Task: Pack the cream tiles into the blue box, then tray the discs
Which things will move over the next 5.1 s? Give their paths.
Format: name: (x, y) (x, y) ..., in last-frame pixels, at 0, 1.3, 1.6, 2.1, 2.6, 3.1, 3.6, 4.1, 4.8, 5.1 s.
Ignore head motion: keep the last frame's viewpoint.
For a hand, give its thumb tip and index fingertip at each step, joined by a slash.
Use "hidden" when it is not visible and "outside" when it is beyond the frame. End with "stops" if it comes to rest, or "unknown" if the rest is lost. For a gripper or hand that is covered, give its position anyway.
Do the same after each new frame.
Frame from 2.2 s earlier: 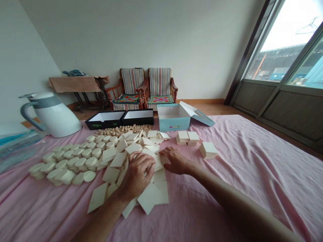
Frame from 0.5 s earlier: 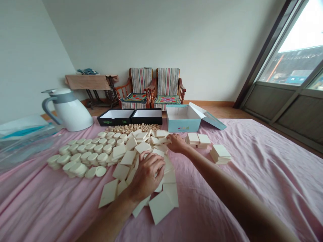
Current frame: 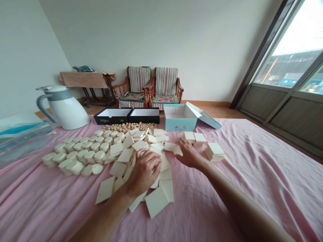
cream square tile: (177, 150) hidden (195, 154) hidden hidden hidden hidden hidden hidden hidden
cream square tile: (169, 146) (169, 146) (167, 146) (193, 149) (194, 156) (194, 154) (196, 151) (197, 153) (197, 157) hidden
cream square tile: hidden hidden hidden hidden hidden hidden hidden (156, 132) (197, 146) (200, 151)
right hand: (178, 154)/(175, 145) (190, 152)/(186, 150) (171, 153)/(167, 147) (191, 151)/(195, 147) (198, 163)/(188, 152) (194, 161)/(188, 149) (195, 154)/(190, 146) (157, 136)/(155, 129) (198, 153)/(191, 142) (202, 157)/(195, 146)

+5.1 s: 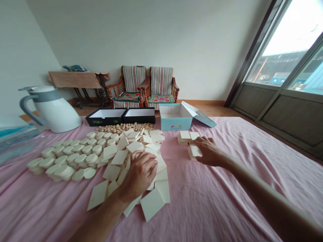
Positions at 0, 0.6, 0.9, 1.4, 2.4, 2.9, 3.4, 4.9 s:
cream square tile: hidden hidden hidden (169, 153) (173, 154) (178, 157) (179, 160) hidden
right hand: (198, 156)/(191, 145) (152, 133)/(151, 130) (149, 134)/(150, 134) (157, 141)/(160, 141) (174, 157)/(168, 147) (185, 159)/(179, 157) (184, 159)/(178, 151) (181, 147)/(173, 144)

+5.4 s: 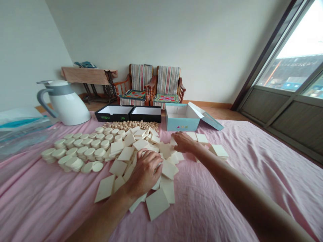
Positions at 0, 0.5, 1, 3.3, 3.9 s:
cream square tile: (178, 156) (180, 157) (183, 163) (205, 151) (205, 151)
left hand: (162, 164)/(165, 164) (162, 164)/(165, 165) (162, 164)/(165, 164) (189, 124)/(186, 126) (158, 154)/(160, 145)
right hand: (177, 146)/(173, 140) (181, 163)/(179, 155) (184, 169)/(179, 155) (200, 130)/(204, 134) (183, 162)/(176, 149)

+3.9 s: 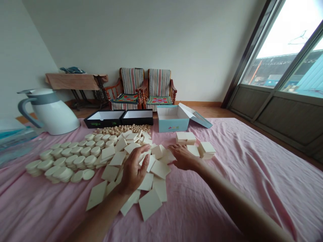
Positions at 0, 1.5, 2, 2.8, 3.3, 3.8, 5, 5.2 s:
cream square tile: (168, 157) (169, 166) (175, 168) (193, 146) stops
cream square tile: hidden (165, 150) (165, 150) (165, 150) (165, 150) (166, 151) (166, 140) hidden
cream square tile: hidden hidden hidden (157, 152) (157, 152) (157, 152) (156, 154) (161, 146)
left hand: (148, 156)/(150, 147) (151, 162)/(154, 157) (151, 162)/(154, 158) (151, 163)/(154, 160) (152, 162)/(155, 160) (150, 161)/(153, 160) stops
right hand: (174, 161)/(167, 150) (170, 173)/(168, 163) (173, 172)/(172, 163) (192, 151)/(192, 142) (202, 147)/(196, 141) (173, 156)/(162, 146) (159, 160)/(154, 152) (162, 152)/(161, 144)

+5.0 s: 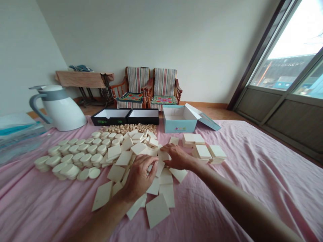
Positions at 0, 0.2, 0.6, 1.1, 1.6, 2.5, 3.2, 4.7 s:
cream square tile: (164, 155) (168, 147) (172, 141) (172, 142) (175, 141) hidden hidden hidden
cream square tile: hidden (170, 160) (170, 160) (170, 160) (169, 160) (171, 140) (174, 140) (177, 139)
right hand: (166, 162)/(161, 154) (168, 153)/(167, 145) (171, 146)/(173, 140) (175, 151)/(170, 144) (171, 165)/(169, 155) (176, 145)/(175, 141) (179, 146)/(173, 138) (183, 178)/(174, 165)

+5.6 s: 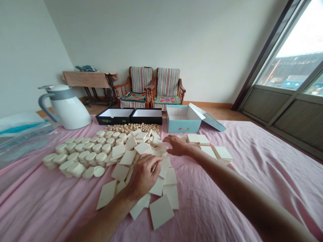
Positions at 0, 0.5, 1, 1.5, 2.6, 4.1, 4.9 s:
cream square tile: (165, 147) (172, 154) (176, 155) (179, 141) (182, 138) hidden hidden
cream square tile: hidden (163, 141) (163, 141) (163, 141) (161, 141) (179, 138) (179, 139)
right hand: (169, 150)/(163, 143) (170, 155)/(179, 151) (177, 160)/(174, 151) (182, 149)/(177, 136) (158, 144)/(161, 139) (181, 146)/(177, 133) (175, 146)/(172, 135)

